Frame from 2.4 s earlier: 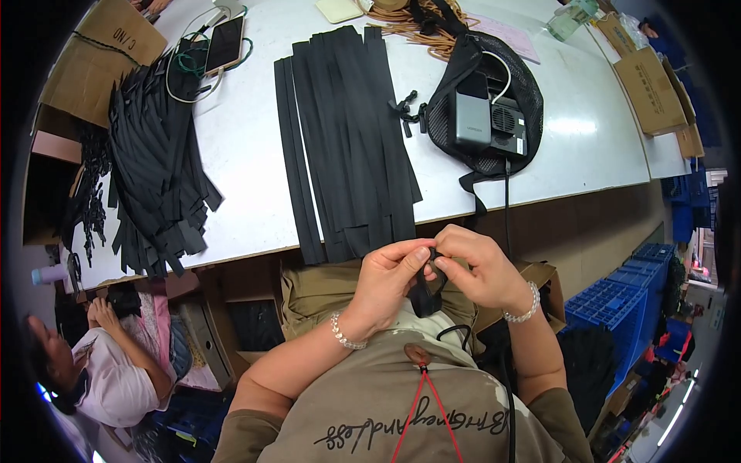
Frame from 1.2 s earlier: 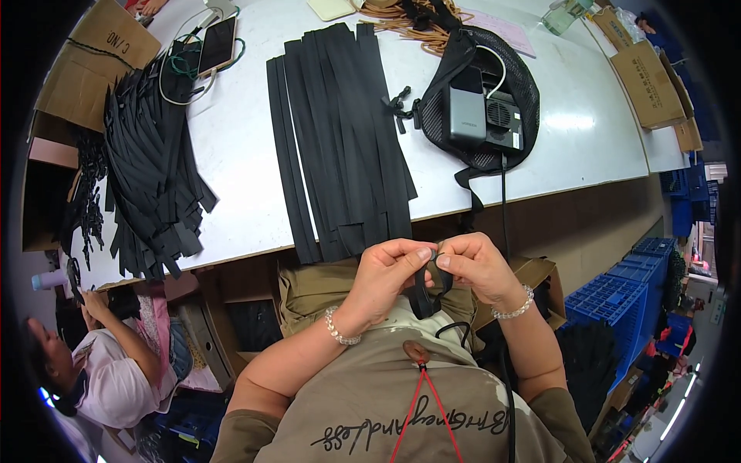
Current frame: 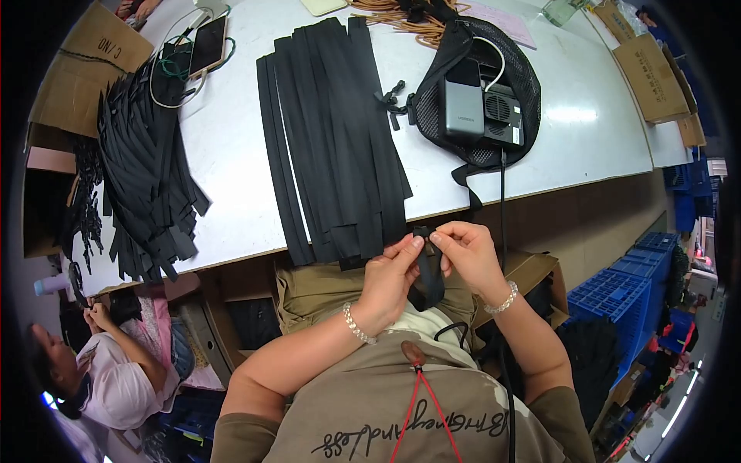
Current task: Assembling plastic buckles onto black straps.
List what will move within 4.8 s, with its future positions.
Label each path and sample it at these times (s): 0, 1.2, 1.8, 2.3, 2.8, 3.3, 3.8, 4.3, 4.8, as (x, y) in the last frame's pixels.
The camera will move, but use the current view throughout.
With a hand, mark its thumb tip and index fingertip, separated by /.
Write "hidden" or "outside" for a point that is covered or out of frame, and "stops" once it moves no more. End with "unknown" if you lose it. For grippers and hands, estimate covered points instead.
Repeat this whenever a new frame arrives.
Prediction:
black strap: (428, 281) (427, 277) (429, 277) (430, 276) (429, 282) (423, 289) (417, 292) (416, 287) (422, 282)
left hand: (419, 242)/(421, 240) (416, 236)/(418, 232) (421, 247)/(421, 238) (420, 243)/(422, 238) (430, 257)/(433, 261) (429, 258)/(429, 232) (427, 258)/(432, 248) (417, 245)/(425, 238) (428, 255)/(426, 243)
right hand: (437, 236)/(433, 243) (439, 235)/(434, 230) (445, 245)/(440, 236) (443, 243)/(442, 241) (443, 258)/(447, 268) (445, 262)/(455, 264) (433, 268)/(435, 265) (422, 265)/(434, 274) (437, 248)/(437, 257)

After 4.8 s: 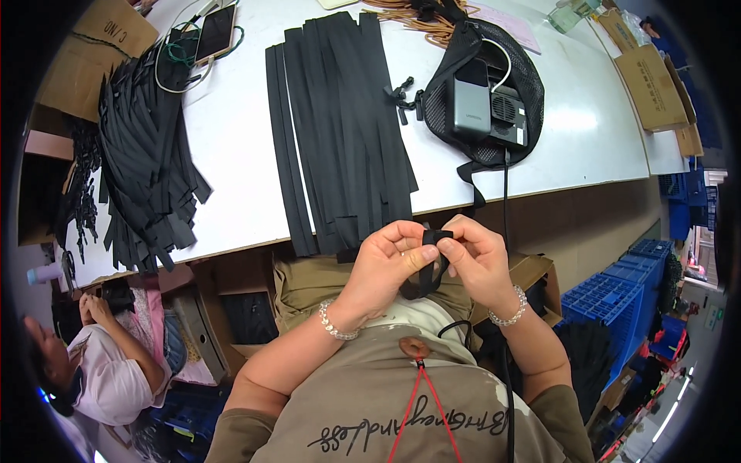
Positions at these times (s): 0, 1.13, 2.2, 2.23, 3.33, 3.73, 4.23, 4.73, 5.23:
black strap: (426, 275) (427, 276) (427, 274) (426, 275) (405, 249) (417, 261) (419, 268) stops
small black plastic buckle: hidden hidden hidden hidden hidden (417, 222) (421, 231) (425, 235) (427, 235)
left hand: (432, 249)/(430, 237) (433, 262)/(432, 254) (424, 251)/(431, 238) (423, 250)/(432, 240) (387, 212)/(400, 203) (407, 225)/(416, 211) (411, 231)/(420, 221) (417, 235)/(426, 226) (420, 237)/(427, 227)
right hand: (441, 242)/(441, 251) (442, 255)/(433, 242) (441, 255)/(441, 253) (440, 256)/(440, 255) (426, 269)/(421, 268) (438, 234)/(431, 245) (436, 237)/(440, 258) (435, 239)/(446, 258) (437, 236)/(437, 254)

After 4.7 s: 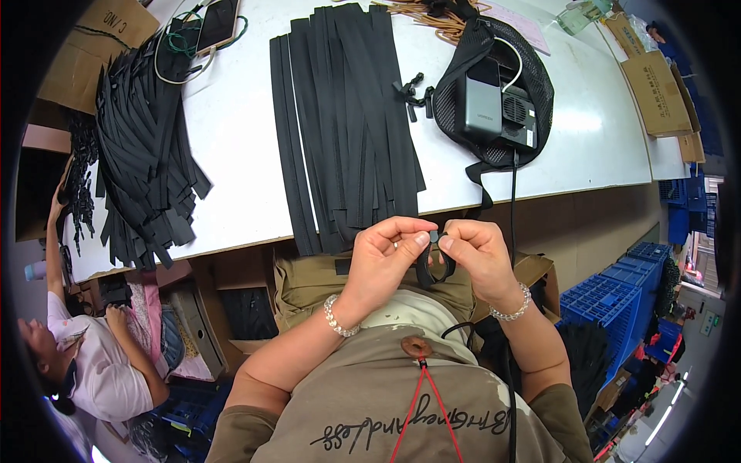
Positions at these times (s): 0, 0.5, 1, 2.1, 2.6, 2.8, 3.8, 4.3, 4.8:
black strap: (426, 273) (428, 274) (428, 271) (433, 252) (431, 249) (431, 249) (450, 250) (441, 253) (429, 254)
small black plastic buckle: (433, 236) (435, 237) (435, 236) (431, 225) (429, 224) (431, 224) (448, 236) (441, 240) (424, 226)
left hand: (426, 237)/(434, 227) (428, 238)/(435, 229) (427, 237)/(434, 226) (423, 232)/(424, 235) (423, 228)/(422, 228) (423, 226)/(424, 224) (442, 255)/(442, 241) (435, 246)/(434, 239) (421, 233)/(418, 231)
right hand: (443, 241)/(453, 261) (446, 238)/(445, 256) (446, 246)/(449, 255) (442, 229)/(440, 232) (439, 227)/(436, 229) (439, 224)/(436, 226) (462, 249)/(463, 241) (450, 255)/(457, 250) (441, 268)/(449, 267)

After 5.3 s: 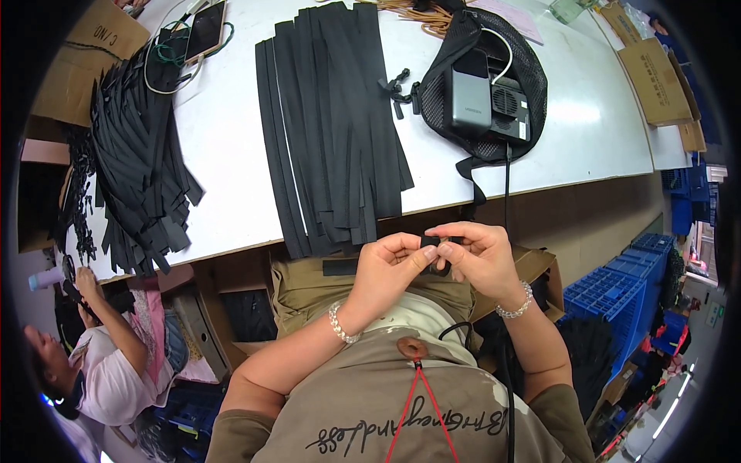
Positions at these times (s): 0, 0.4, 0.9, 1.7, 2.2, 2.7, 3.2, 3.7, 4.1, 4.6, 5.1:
black strap: (435, 255) (437, 258) (433, 258) (427, 275) (428, 277) (428, 273) (434, 257) (436, 264) (435, 268) (426, 251) (424, 249)
small black plastic buckle: (420, 229) (425, 231) (431, 235) (431, 242) (432, 246) (430, 246) (434, 249) (432, 253) (429, 244) (426, 234) (423, 221)
left hand: (431, 251)/(432, 248) (434, 256)/(439, 248) (429, 243)/(429, 226) (422, 242)/(433, 235) (424, 245)/(435, 240) (424, 249)/(431, 239) (426, 263)/(427, 247) (428, 272)/(431, 259) (430, 266)/(433, 256) (423, 245)/(424, 231) (415, 231)/(413, 228)
right hand: (442, 248)/(432, 233) (446, 243)/(436, 233) (446, 241)/(435, 230) (445, 249)/(450, 265) (442, 253)/(451, 268) (440, 251)/(445, 263) (447, 261)/(447, 255) (448, 266)/(448, 260) (444, 264)/(449, 267) (440, 234)/(436, 242) (434, 222)/(430, 226)

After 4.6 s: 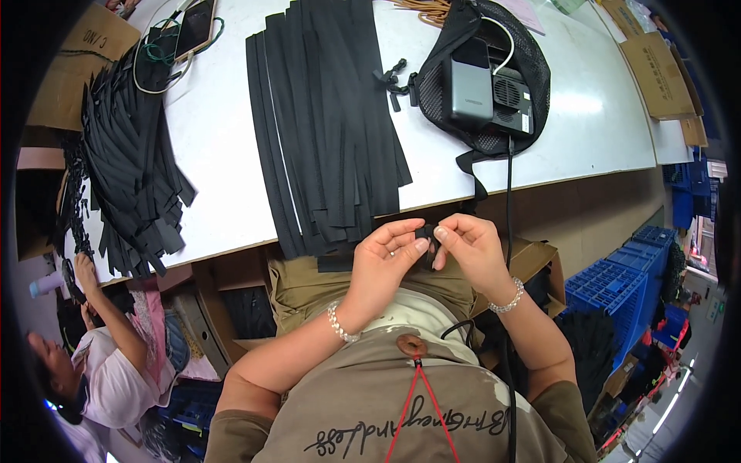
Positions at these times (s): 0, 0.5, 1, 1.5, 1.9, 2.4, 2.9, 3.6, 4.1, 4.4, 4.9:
black strap: (426, 249) (424, 246) (423, 243) (427, 239) (441, 244) (429, 244) (422, 250) (425, 250) (430, 255) (431, 260) (424, 250)
left hand: (423, 242)/(424, 228) (415, 227)/(412, 224) (413, 223)/(413, 222) (419, 232)/(417, 227) (433, 247)/(432, 234) (426, 235)/(429, 218) (415, 229)/(423, 214) (421, 256)/(420, 249) (423, 262)/(424, 255) (417, 262)/(421, 255) (420, 256)/(427, 237)
right hand: (440, 231)/(437, 238) (434, 218)/(430, 221) (434, 216)/(430, 220) (443, 228)/(438, 224) (452, 245)/(451, 237) (445, 239)/(452, 240) (436, 238)/(444, 244) (434, 257)/(425, 239) (436, 260)/(430, 244) (436, 264)/(431, 247) (433, 258)/(434, 250)

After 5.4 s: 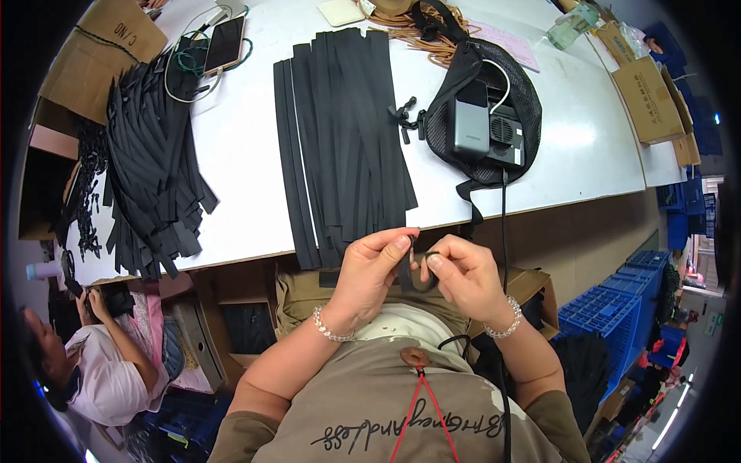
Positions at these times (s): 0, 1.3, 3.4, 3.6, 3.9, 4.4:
black strap: (413, 275) (420, 283) (421, 273) (421, 272) (422, 273) (428, 264)
left hand: (408, 241)/(420, 233) (419, 255)/(425, 249) (418, 258)/(424, 252) unknown

